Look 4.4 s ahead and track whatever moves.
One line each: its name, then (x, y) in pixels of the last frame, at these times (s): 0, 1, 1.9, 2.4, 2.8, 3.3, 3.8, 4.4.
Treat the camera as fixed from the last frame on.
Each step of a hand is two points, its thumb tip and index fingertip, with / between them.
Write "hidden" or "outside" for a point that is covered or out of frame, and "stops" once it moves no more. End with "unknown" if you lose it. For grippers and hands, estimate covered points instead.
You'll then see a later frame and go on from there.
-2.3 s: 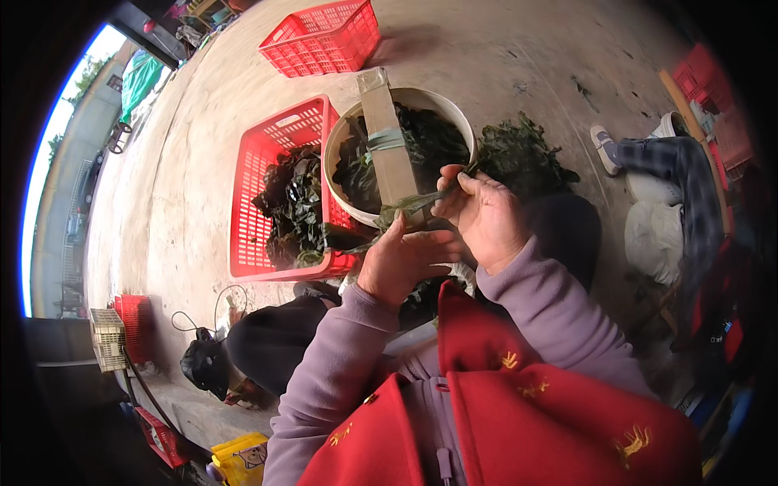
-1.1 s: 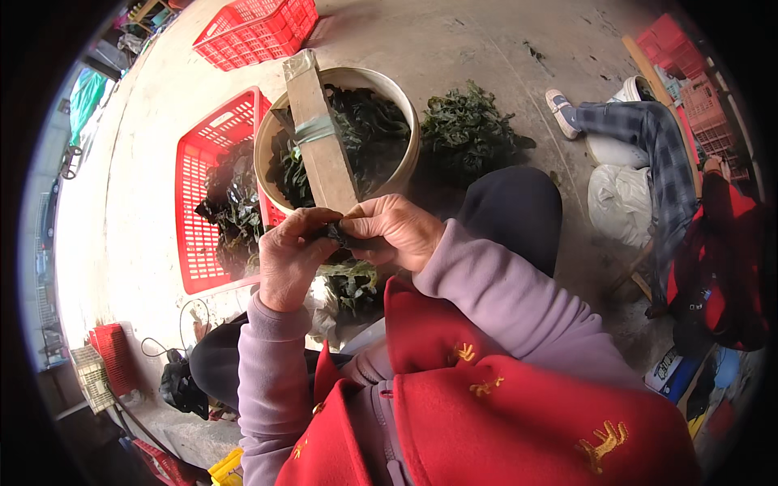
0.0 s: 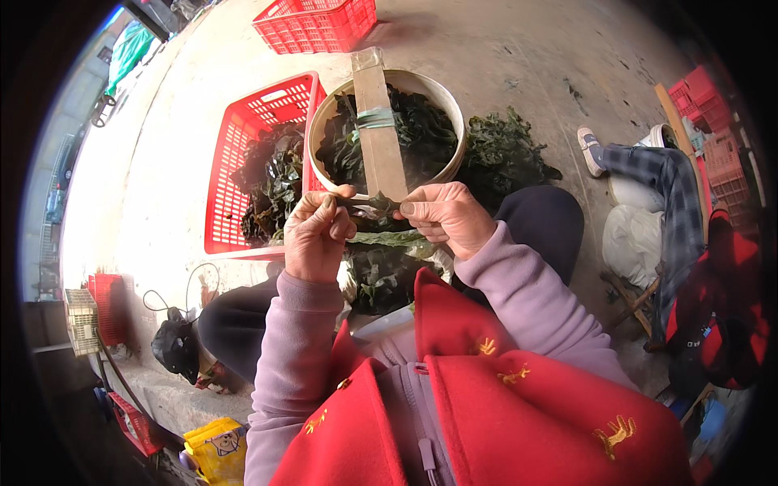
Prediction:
long green kelp strip: (378, 207) (381, 175) (387, 130) (332, 140) (367, 181) (382, 199) (362, 207) (363, 242)
left hand: (326, 196)/(328, 193) (333, 125)/(330, 127) (374, 146)/(375, 143) (276, 176)/(275, 173) (346, 185)/(378, 176) (379, 203)/(383, 206) (363, 226)/(371, 231) (351, 214)/(351, 207)
right hand: (406, 205)/(401, 213) (376, 115)/(384, 119) (406, 72)/(392, 85) (404, 99)/(388, 107) (403, 154)/(381, 162) (393, 180)/(384, 173) (362, 198)/(348, 200) (359, 213)/(355, 220)

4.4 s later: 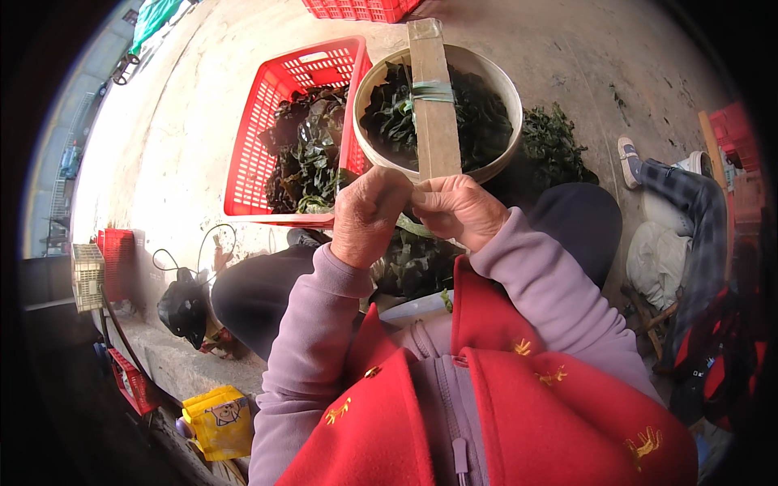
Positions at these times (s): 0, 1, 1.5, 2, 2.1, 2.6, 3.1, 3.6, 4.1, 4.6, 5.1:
long green kelp strip: (413, 224) (414, 219) (383, 212) (414, 158) (422, 151) (444, 158) (462, 127) (319, 128) (411, 134) (292, 172) (387, 147)
left hand: (404, 191)/(405, 182) (410, 215)/(400, 202) (366, 208)/(369, 213) (326, 132)/(317, 118) (371, 127)/(358, 99) (389, 118)/(385, 107) (406, 169)/(408, 169) (292, 55)/(310, 66) (357, 167)/(356, 165) (285, 121)/(289, 139) (393, 121)/(399, 138)
right hand: (414, 191)/(407, 198) (425, 197)/(419, 207) (426, 202)/(426, 211) (443, 108)/(443, 112) (436, 89)/(437, 94) (445, 79)/(447, 87) (551, 41)/(535, 46) (368, 81)/(353, 103) (486, 100)/(497, 134) (572, 90)/(564, 100) (423, 114)/(409, 99)

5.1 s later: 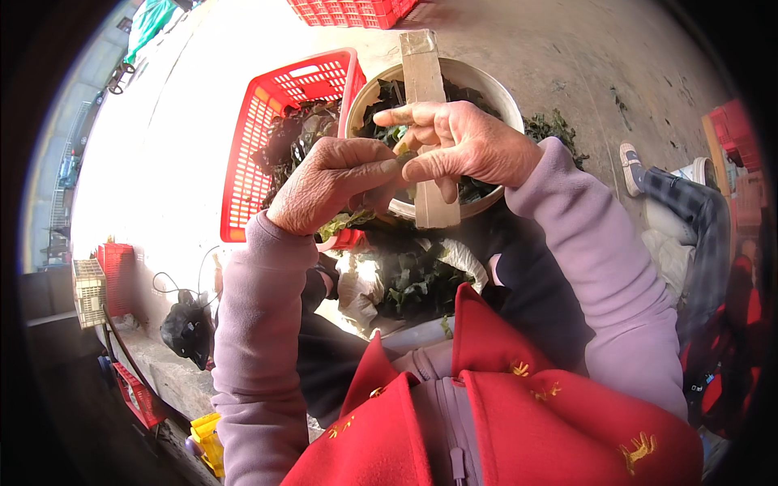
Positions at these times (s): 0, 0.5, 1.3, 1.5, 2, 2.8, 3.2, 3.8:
long green kelp strip: (379, 194) (386, 127) (360, 130) (381, 133) (357, 89) (210, 154) (275, 217) (395, 251)
left hand: (384, 167)/(392, 182) (336, 141)/(346, 145) (340, 130)/(344, 135) (360, 132)/(364, 133) (311, 188)/(315, 192) (256, 172)/(266, 128) (239, 173)/(289, 166) (370, 234)/(373, 219)
right hand: (417, 157)/(402, 134) (461, 103)/(468, 117) (543, 98)/(545, 107) (490, 112)/(487, 91) outside unknown

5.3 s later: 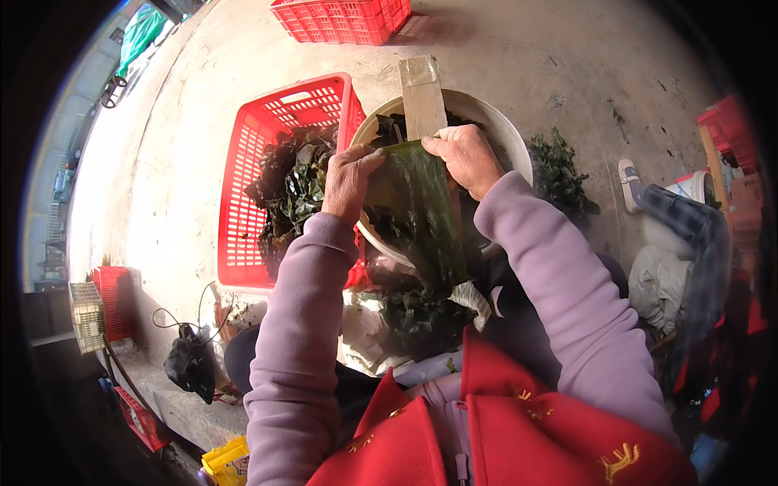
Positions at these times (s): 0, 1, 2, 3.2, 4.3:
long green kelp strip: (423, 207) (269, 255) (428, 244) (409, 337) (381, 217)
right hand: (423, 140)/(426, 156) (446, 341)/(450, 333) (465, 359)/(467, 352) (435, 343)/(417, 310) (569, 213)/(557, 204)

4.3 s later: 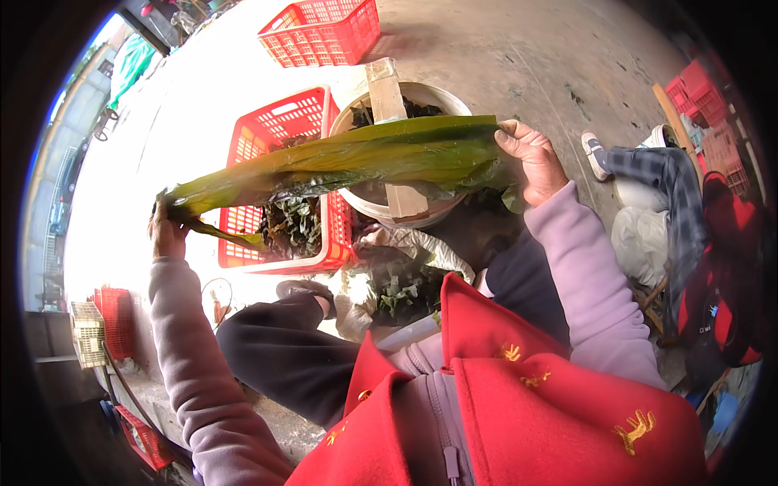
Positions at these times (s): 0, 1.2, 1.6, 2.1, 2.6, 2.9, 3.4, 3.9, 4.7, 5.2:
long green kelp strip: (353, 162) (330, 146) (384, 202) (379, 185) (391, 177) (367, 160) (228, 145) (161, 172) (354, 203) (378, 177)
left hand: (171, 194)/(182, 196) (251, 126)/(253, 85) (351, 172)/(335, 129) (350, 168)/(352, 166) (363, 142)/(359, 150) (327, 140)/(333, 142) (116, 55)/(127, 59) (77, 114)/(91, 106) (340, 173)/(346, 158) (360, 194)/(367, 181)
right hand: (495, 131)/(485, 128) (405, 86)/(382, 81) (434, 157)/(417, 136) (400, 148)/(406, 154) (395, 117)/(408, 127) (396, 130)/(394, 128) (423, 270)/(422, 269) (480, 208)/(483, 205) (377, 173)/(363, 140) (407, 160)/(402, 159)

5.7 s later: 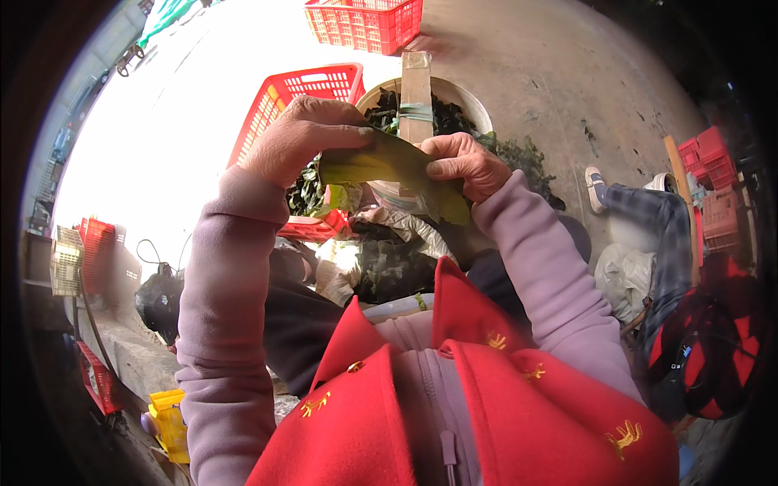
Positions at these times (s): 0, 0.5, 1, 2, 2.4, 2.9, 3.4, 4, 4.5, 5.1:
long green kelp strip: (389, 166) (393, 166) (404, 165) (391, 162) (386, 167) (391, 167) (394, 159) (404, 165) (451, 185) (413, 211)
left hand: (363, 140)/(371, 140) (382, 147)/(394, 143) (367, 157)/(369, 140) (352, 161)/(353, 158) (347, 161)/(348, 155) (353, 158)/(353, 155) (360, 158)/(360, 155) (367, 142)/(388, 139) (435, 213)/(432, 210) (402, 203)/(413, 188)
right hand: (433, 166)/(419, 166) (429, 174)/(407, 170) (451, 149)/(449, 140) (442, 158)/(433, 151) (440, 173)/(444, 180) (443, 182)/(442, 180) (434, 153)/(439, 165) (432, 166)/(427, 179) (455, 175)/(444, 162) (416, 189)/(405, 198)

